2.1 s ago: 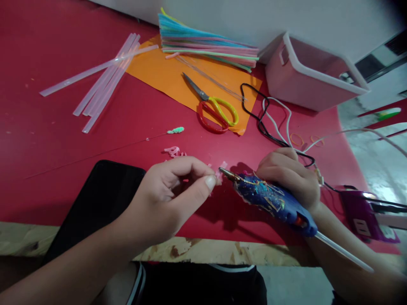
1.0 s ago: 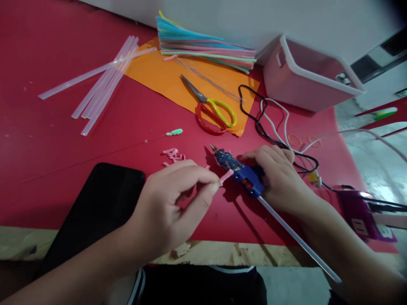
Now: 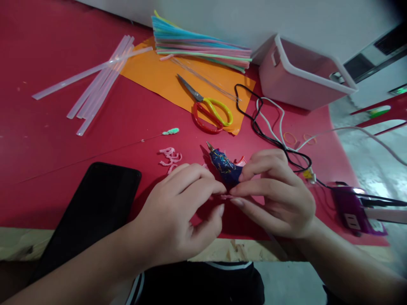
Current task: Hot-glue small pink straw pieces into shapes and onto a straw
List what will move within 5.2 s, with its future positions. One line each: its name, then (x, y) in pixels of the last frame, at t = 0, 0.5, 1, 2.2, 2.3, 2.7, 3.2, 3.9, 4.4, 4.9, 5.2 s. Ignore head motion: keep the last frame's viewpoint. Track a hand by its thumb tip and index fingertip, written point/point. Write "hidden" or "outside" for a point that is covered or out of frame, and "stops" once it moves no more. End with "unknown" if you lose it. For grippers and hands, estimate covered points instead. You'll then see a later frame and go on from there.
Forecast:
small pink straw piece: (227, 197) (225, 199) (222, 196) (219, 187) (219, 185) (223, 188) (227, 195) (224, 209) (231, 222) (226, 194) (202, 157)
left hand: (213, 203)/(223, 196) (212, 200)/(216, 212) (209, 199)/(212, 213) (208, 191)/(208, 201) (210, 190)/(207, 198) (210, 194)/(210, 198) (220, 195)/(220, 195) (215, 198)/(218, 212) (222, 214)/(226, 228) (217, 192)/(217, 199) (200, 160)/(197, 171)
right hand: (234, 196)/(233, 194) (228, 197)/(233, 198) (229, 195)/(230, 197) (224, 191)/(226, 185) (221, 197)/(225, 179) (227, 198)/(224, 188) (230, 194)/(227, 195) (225, 211)/(227, 209) (243, 220)/(233, 222) (251, 167)/(241, 161) (251, 182)/(231, 166)

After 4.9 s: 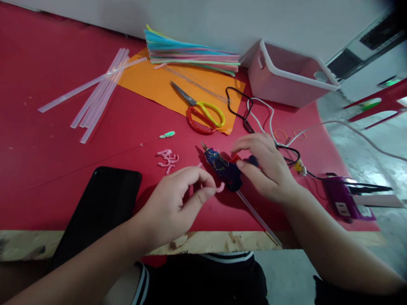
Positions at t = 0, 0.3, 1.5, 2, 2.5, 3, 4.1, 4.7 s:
blue hot glue gun: (228, 172) (228, 171) (238, 192) (241, 193) (240, 189) (239, 195) (230, 176) (218, 168)
small pink straw piece: (220, 188) (196, 156) (196, 157) (198, 159) (195, 161) (198, 160) (197, 160) (219, 189)
left hand: (212, 187)/(212, 193) (194, 159)/(193, 169) (191, 161)/(190, 165) (193, 162)/(191, 165) (193, 163)/(190, 168) (194, 165)/(193, 171) (193, 163)/(191, 171) (199, 187)/(214, 193)
right hand: (242, 163)/(233, 158) (245, 177)/(225, 164) (231, 193)/(229, 178) (232, 190)/(231, 178) (232, 187)/(231, 176) (230, 195)/(230, 179) (233, 179)/(227, 168) (231, 185)/(224, 180)

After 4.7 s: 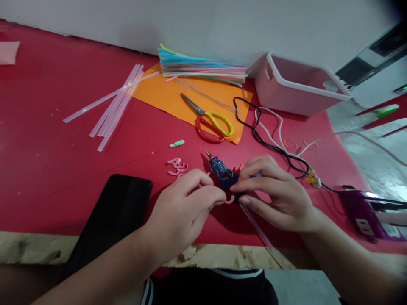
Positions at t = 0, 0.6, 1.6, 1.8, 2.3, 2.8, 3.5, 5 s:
blue hot glue gun: (229, 178) (229, 178) (230, 180) (228, 175) (251, 201) (247, 200) stops
small pink straw piece: (230, 200) (228, 203) (205, 165) (199, 161) (203, 165) (203, 167) (203, 169) (206, 175)
left hand: (210, 197)/(225, 204) (218, 197)/(218, 210) (200, 173)/(201, 181) (195, 167)/(196, 176) (197, 172)/(197, 184) (199, 172)/(196, 185) (201, 178)/(195, 189) (202, 182)/(199, 194)
right hand: (242, 196)/(236, 191) (239, 199)/(238, 207) (257, 182)/(235, 170) (254, 180)/(237, 167) (243, 183)/(241, 182) (241, 183)/(239, 183) (243, 183)/(239, 182) (245, 182)/(240, 182)

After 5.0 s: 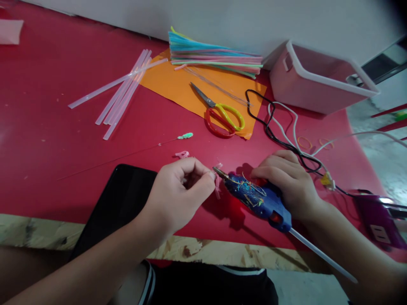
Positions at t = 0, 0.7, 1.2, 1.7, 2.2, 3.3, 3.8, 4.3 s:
left hand: (212, 177)/(208, 189) (211, 175)/(205, 187) (211, 175)/(206, 187) (210, 176)/(206, 186) (208, 174)/(205, 185) (215, 169)/(217, 179) (215, 171)/(217, 180) (214, 172)/(215, 182)

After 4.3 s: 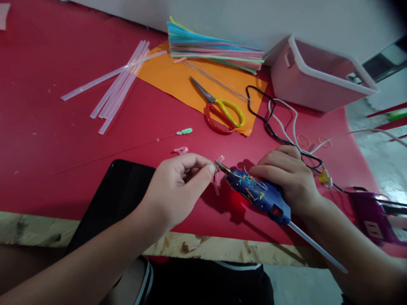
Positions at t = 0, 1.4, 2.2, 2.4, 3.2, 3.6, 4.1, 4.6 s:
blue hot glue gun: (259, 193) (257, 192) (269, 190) (260, 194) (257, 193) (258, 193) (259, 194) (258, 188)

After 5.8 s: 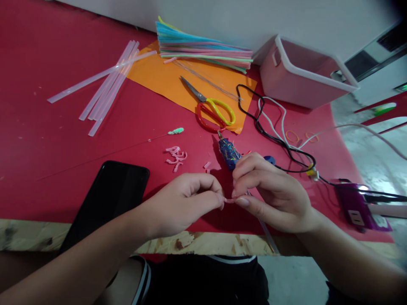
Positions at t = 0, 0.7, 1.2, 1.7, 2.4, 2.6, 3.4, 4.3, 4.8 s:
blue hot glue gun: (232, 158) (232, 158) (232, 158) (232, 158) (235, 163) (258, 159) (275, 189) stops
small pink straw piece: (228, 201) (238, 199) (235, 204) (240, 215) (199, 148) (204, 149) (208, 157) stops
left hand: (222, 201)/(219, 207) (229, 197)/(231, 201) (223, 194)/(233, 205) (226, 203)/(236, 214) (199, 152)/(197, 158) (202, 152)/(200, 157) (201, 158)/(200, 162) stops
right hand: (236, 201)/(235, 200) (244, 195)/(242, 196) (238, 217)/(237, 208) (245, 221)/(242, 216) (256, 171)/(241, 156) (253, 173)/(250, 155) (262, 192)/(256, 180) (263, 192)/(258, 180) (265, 190)/(259, 181)

